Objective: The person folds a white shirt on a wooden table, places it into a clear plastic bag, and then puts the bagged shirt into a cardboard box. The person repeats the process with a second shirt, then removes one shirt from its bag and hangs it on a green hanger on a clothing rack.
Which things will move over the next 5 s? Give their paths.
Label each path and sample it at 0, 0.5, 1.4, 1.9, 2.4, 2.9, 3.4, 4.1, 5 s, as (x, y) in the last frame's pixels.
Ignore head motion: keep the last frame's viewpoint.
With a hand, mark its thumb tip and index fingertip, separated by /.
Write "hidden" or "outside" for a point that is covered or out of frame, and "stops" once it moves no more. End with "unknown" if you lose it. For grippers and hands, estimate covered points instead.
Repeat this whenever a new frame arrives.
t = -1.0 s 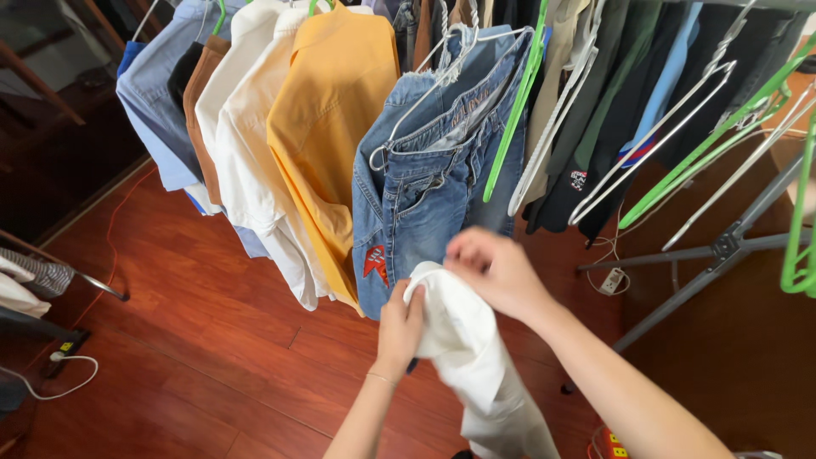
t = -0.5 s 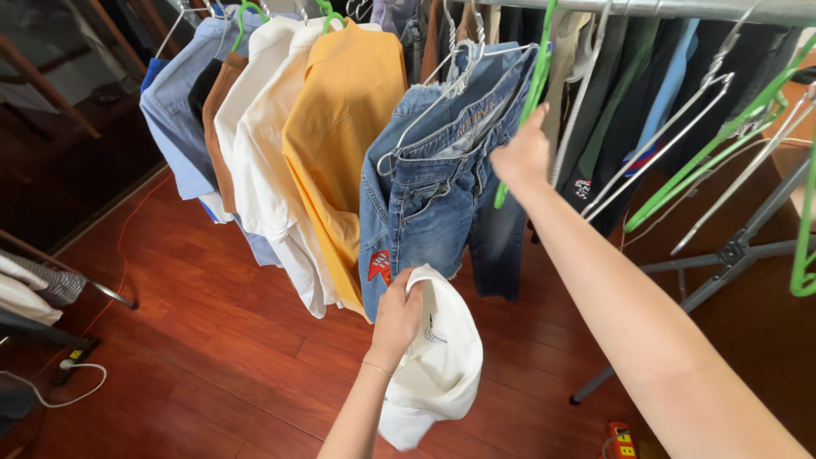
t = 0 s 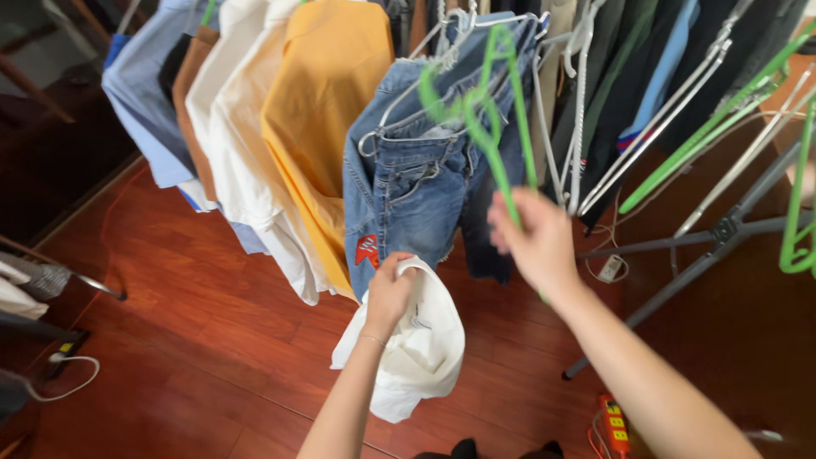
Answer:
white collared shirt: (414, 342) (445, 322) (417, 310) (437, 306) (426, 293) (425, 334) (411, 335) (422, 329) (423, 334)
green plastic hanger: (500, 147) (524, 297) (498, 302) (529, 289) (547, 268) (516, 278) (455, 250) (425, 270) (465, 283)
left hand: (407, 269)/(412, 259) (412, 243)/(411, 239) (416, 266)/(421, 248) (390, 251)/(355, 213) (339, 226)/(313, 257) (404, 268)/(383, 265) (386, 271)/(370, 273) (352, 289)/(345, 292) (394, 298)/(385, 293)
right hand: (494, 216)/(491, 207) (587, 367)/(560, 359) (549, 341)/(526, 336) (585, 340)/(560, 331) (586, 300)/(571, 289) (548, 300)/(534, 300) (542, 312)/(560, 295) (542, 267)/(548, 254) (529, 306)/(525, 297)

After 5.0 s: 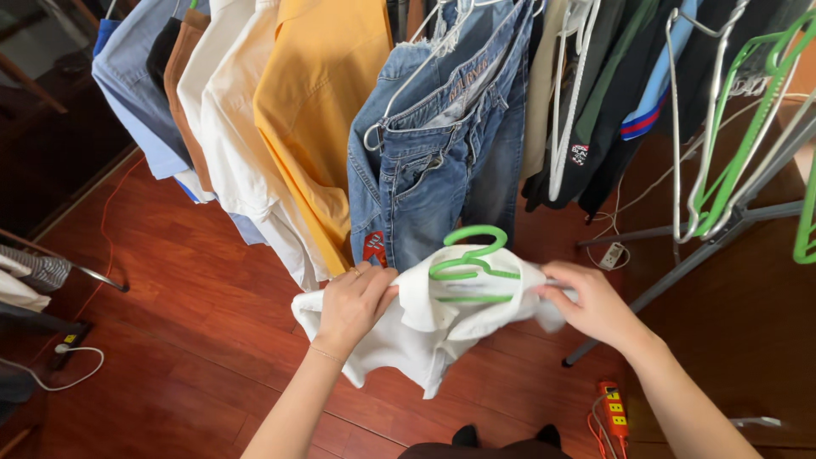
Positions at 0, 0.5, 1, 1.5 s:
white collared shirt: (427, 321) (523, 346) (492, 309) (467, 222)
green plastic hanger: (469, 270) (516, 269) (457, 221) (519, 56)
white wire hanger: (570, 102) (570, 102) (570, 102) (614, 81)
left hand: (398, 286)/(389, 281) (423, 298)/(406, 294) (477, 265)/(462, 258) (513, 109)/(503, 106)
right hand: (534, 293)/(530, 284) (579, 323)/(580, 318) (516, 259)/(506, 244) (597, 121)/(613, 84)

